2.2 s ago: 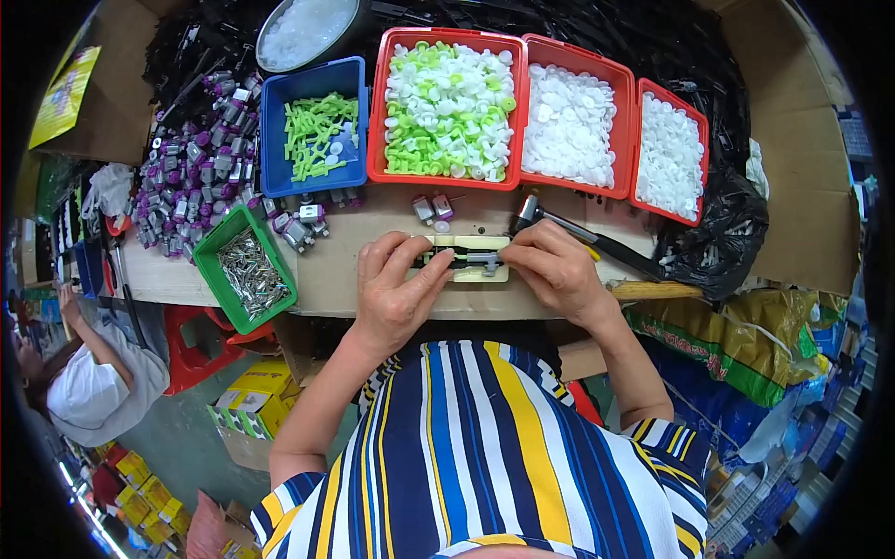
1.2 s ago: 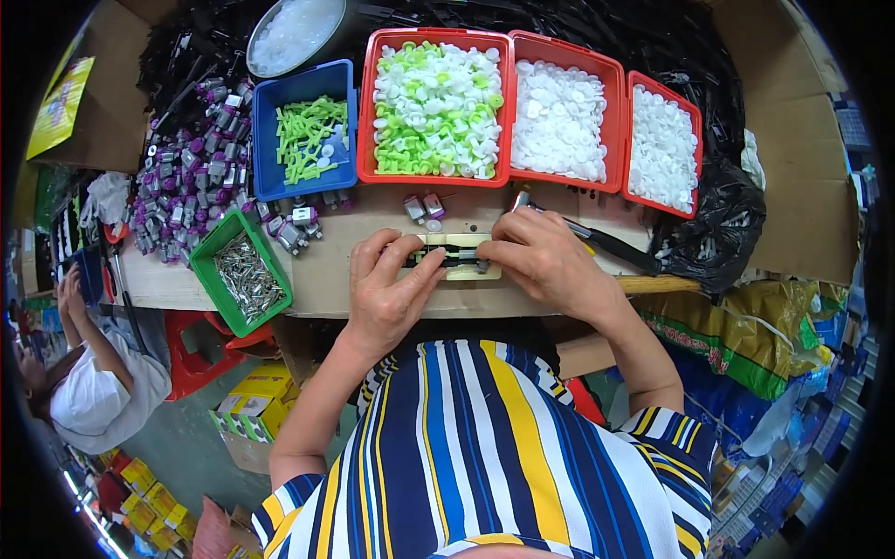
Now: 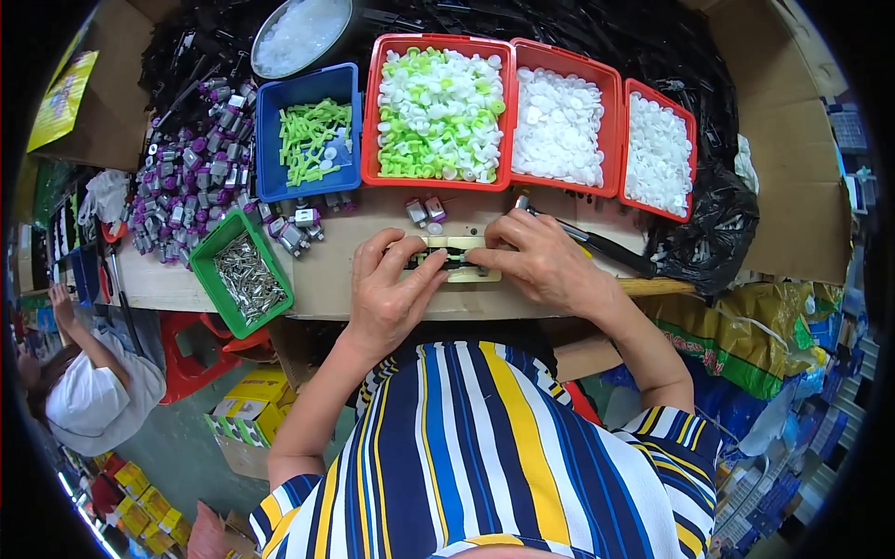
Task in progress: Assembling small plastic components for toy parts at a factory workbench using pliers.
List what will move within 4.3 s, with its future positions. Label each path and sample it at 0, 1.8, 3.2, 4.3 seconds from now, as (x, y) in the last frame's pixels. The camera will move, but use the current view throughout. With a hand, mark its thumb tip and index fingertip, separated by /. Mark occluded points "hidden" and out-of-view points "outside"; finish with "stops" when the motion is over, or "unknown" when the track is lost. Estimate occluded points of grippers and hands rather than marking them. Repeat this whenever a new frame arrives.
black plastic cover half: hidden (460, 231) (483, 239) (471, 255)
left hand: (438, 276)/(439, 255) (383, 204)/(391, 206) (443, 232)/(458, 206) (394, 275)/(401, 245)
right hand: (506, 269)/(473, 254) (476, 253)/(466, 200) (505, 267)/(509, 224) (503, 269)/(499, 228)

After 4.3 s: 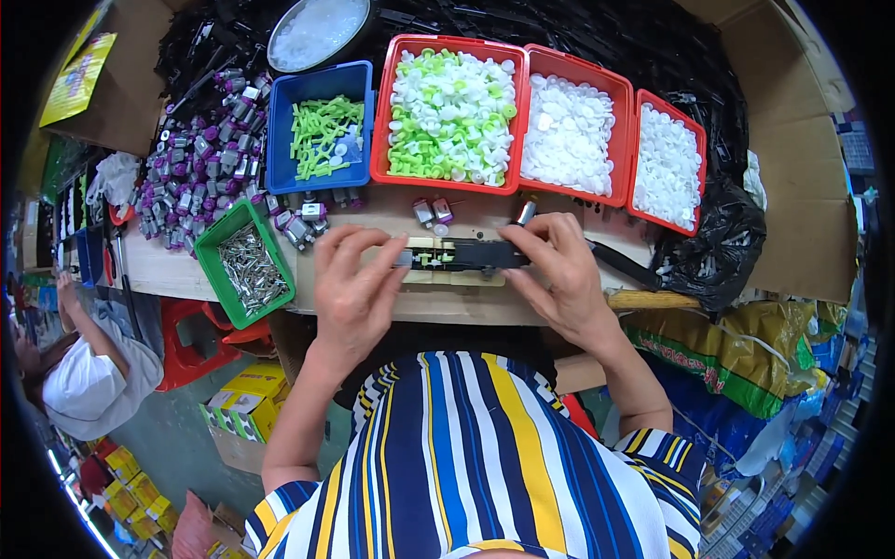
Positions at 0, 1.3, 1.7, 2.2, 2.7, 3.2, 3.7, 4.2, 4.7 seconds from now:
black plastic cover half: (478, 254) (449, 258) stops
small black-handled hammer: (590, 246) (572, 240) (590, 252) (553, 283) (540, 294) (554, 285) (547, 283) (547, 302) (534, 300)
left hand: (400, 272)/(408, 242) (436, 282)/(442, 261) (438, 277)/(443, 258) (435, 275)/(445, 257) (437, 277)/(444, 257) (430, 280)/(442, 258) (391, 260)/(388, 236) (437, 287)/(444, 268) (436, 280)/(445, 267)
right hand: (509, 272)/(508, 229) (573, 256)/(577, 226) (596, 260)/(598, 243) (558, 291)/(542, 255) (550, 297)/(532, 262) (554, 286)/(542, 252) (550, 284)/(540, 253) (547, 298)/(536, 260) (540, 300)/(530, 263)

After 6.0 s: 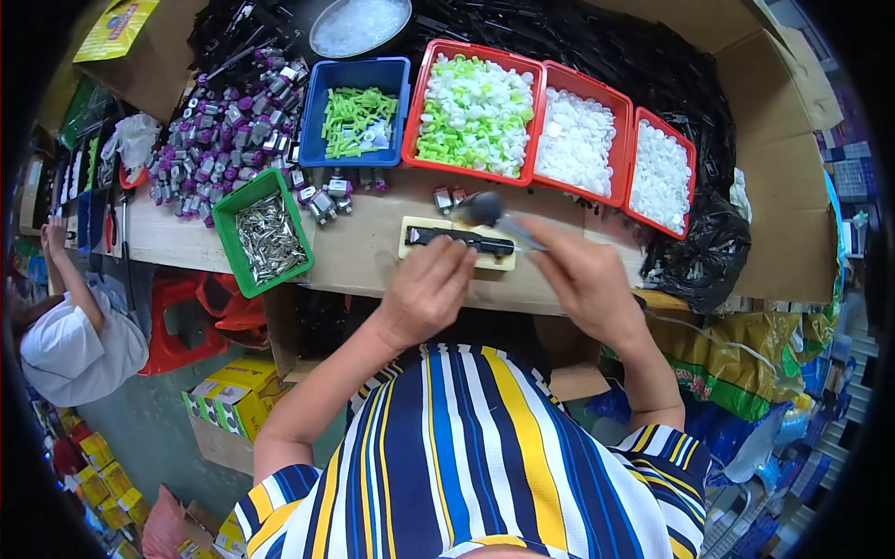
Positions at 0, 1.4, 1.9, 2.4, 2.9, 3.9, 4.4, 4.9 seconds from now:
black plastic toy body with gears: (459, 242) (459, 242) (475, 244) (408, 199) (390, 237) (374, 214) stops
black plastic cover half: (459, 240) (459, 240) (479, 244) (410, 199) (390, 237) (374, 214) stops
small black-handled hammer: (537, 246) (500, 262) (579, 236) (594, 245) stops
tiny metal pin: hidden hidden hidden hidden hidden (432, 282) (384, 273) (394, 266)
left hand: (463, 273)/(470, 253) (390, 242)/(391, 227) (466, 255)/(474, 226) (398, 191)/(406, 161) (372, 221)/(399, 204) (426, 291)/(425, 274) (377, 279)/(377, 270) (385, 272)/(387, 263)
right hand: (540, 259)/(523, 216) (510, 274)/(493, 238) (573, 237)/(572, 212) (564, 235)/(558, 217) (520, 228)/(511, 220) (439, 287)/(441, 279) (436, 290)/(422, 270) (449, 305)/(437, 284)

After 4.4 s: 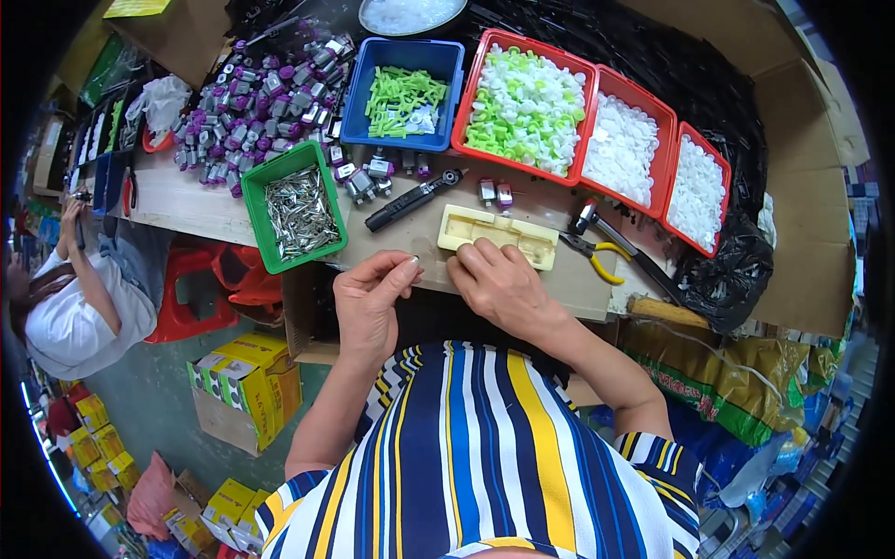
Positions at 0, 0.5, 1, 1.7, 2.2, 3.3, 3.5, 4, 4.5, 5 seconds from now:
small grey plastic cap: (458, 260) (458, 260) (458, 260) (498, 297) (527, 325) (524, 267) (525, 268) (528, 285) (530, 285) (535, 278)
tiny metal pin: (418, 261) (429, 255) (440, 262) (427, 269) (466, 285) (512, 269) (513, 268) (518, 285) (518, 281) (516, 275)
left hand: (410, 266)/(411, 257) (419, 260)/(422, 251) (431, 265)/(434, 256) (417, 274)/(420, 263) (459, 292)/(461, 284) (504, 274)/(509, 264) (503, 274)/(509, 262) (511, 285)/(514, 272) (511, 281)/(513, 268) (508, 277)/(508, 273)
right hand: (467, 283)/(456, 262) (479, 299)/(470, 277) (492, 290)/(487, 275) (484, 325)/(479, 311) (526, 327)/(528, 312) (528, 272)/(523, 256) (530, 270)/(526, 255) (531, 286)/(523, 275) (532, 287)/(527, 276) (535, 283)/(532, 271)

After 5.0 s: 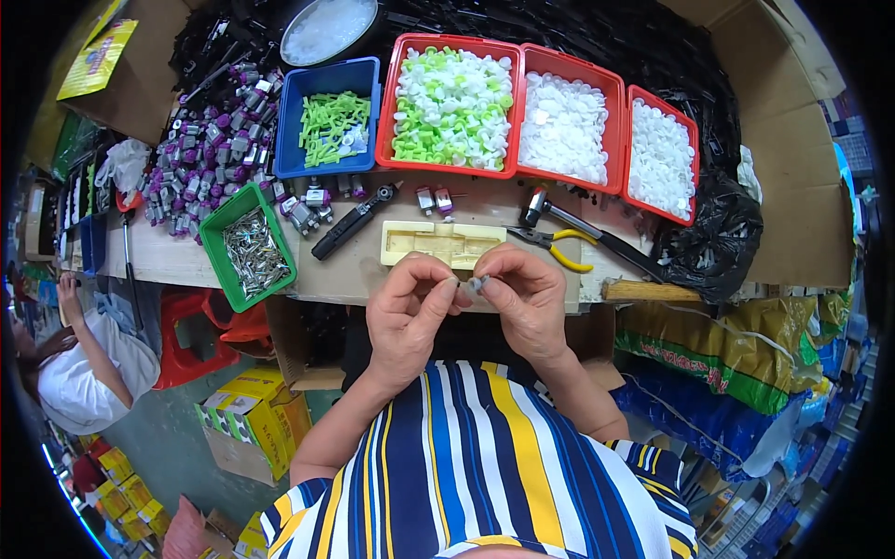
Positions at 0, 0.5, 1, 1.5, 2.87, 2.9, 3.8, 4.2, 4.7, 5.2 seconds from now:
black plastic toy body with gears: (354, 222) (354, 222) (354, 222) (369, 222) (441, 292) (442, 292) (452, 299) (438, 297) (444, 299) (467, 293)
black plastic cover half: (354, 222) (354, 222) (354, 222) (369, 222) (441, 292) (442, 292) (452, 299) (438, 297) (444, 299) (467, 293)
small grey plastic cap: (475, 284) (468, 285) (474, 278) (475, 258) (469, 248) (470, 249) (472, 260) (462, 254) (463, 257) (455, 257)
left hand: (452, 286)/(453, 282) (456, 290)/(447, 281) (430, 274)/(422, 265) (370, 235)/(358, 216) (447, 284)/(451, 245) (447, 283)/(453, 245) (463, 291)/(468, 260) (444, 283)/(453, 252) (457, 290)/(462, 257) (470, 305)/(474, 239)
right hand: (481, 288)/(476, 276) (471, 289)/(471, 276) (480, 277)/(471, 269) (482, 255)/(477, 250) (478, 253)/(475, 242) (477, 254)/(475, 243) (476, 269)/(485, 260) (478, 268)/(477, 249) (486, 271)/(482, 260) (496, 282)/(488, 318)

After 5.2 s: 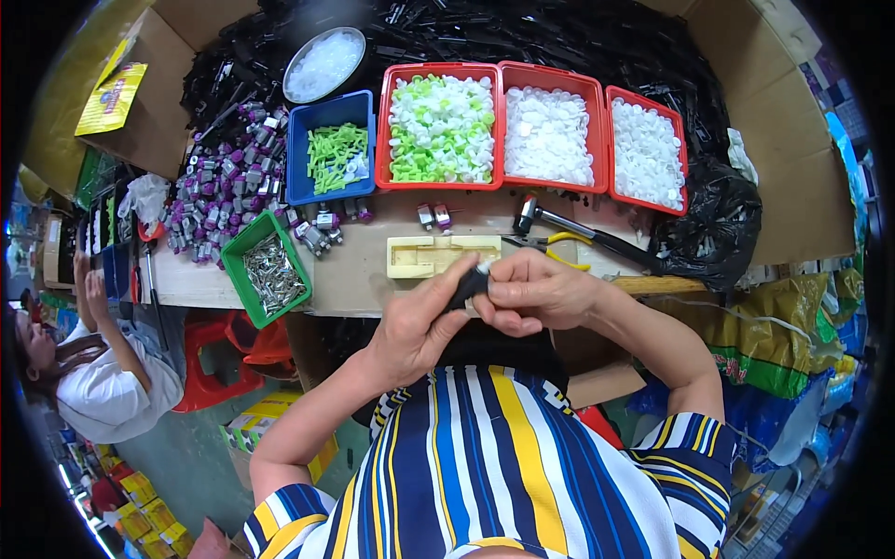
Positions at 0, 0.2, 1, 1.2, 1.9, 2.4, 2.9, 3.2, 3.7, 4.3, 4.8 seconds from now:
black plastic toy body with gears: (463, 296) (471, 321) (419, 307) (418, 306) (446, 302) (454, 297) (480, 297) (465, 302) (461, 309) (466, 313) (449, 328)
black plastic cover half: (463, 296) (471, 321) (419, 307) (418, 306) (446, 302) (454, 297) (480, 297) (465, 302) (461, 309) (466, 313) (449, 328)
yellow-handled pliers: (545, 245) (545, 245) (542, 247) (544, 265) (571, 267) (568, 256) (576, 250) (542, 279) (531, 275) (529, 286) (536, 284)
small grey plastic cap: (454, 266) (450, 266) (436, 267) (434, 269) (466, 262) (469, 252) (495, 252) (481, 259) (482, 266) (490, 273) (491, 294)
left hand: (468, 308)/(467, 246) (474, 341)/(485, 276) (401, 287)/(461, 271) (402, 287)/(458, 273) (444, 289)/(484, 268) (470, 281)/(491, 268) (502, 283)/(507, 281) (492, 306)/(491, 288) (489, 318)/(488, 299) (503, 330)/(490, 306) (473, 364)/(472, 336)
right hand: (487, 283)/(484, 318) (492, 323)/(495, 350) (567, 283)/(571, 265) (569, 294)/(569, 280) (581, 307)/(582, 320) (552, 322)/(545, 320) (556, 312)/(525, 290) (556, 296)/(539, 273) (546, 292)/(542, 277) (545, 304)/(542, 286) (560, 273)/(556, 269)

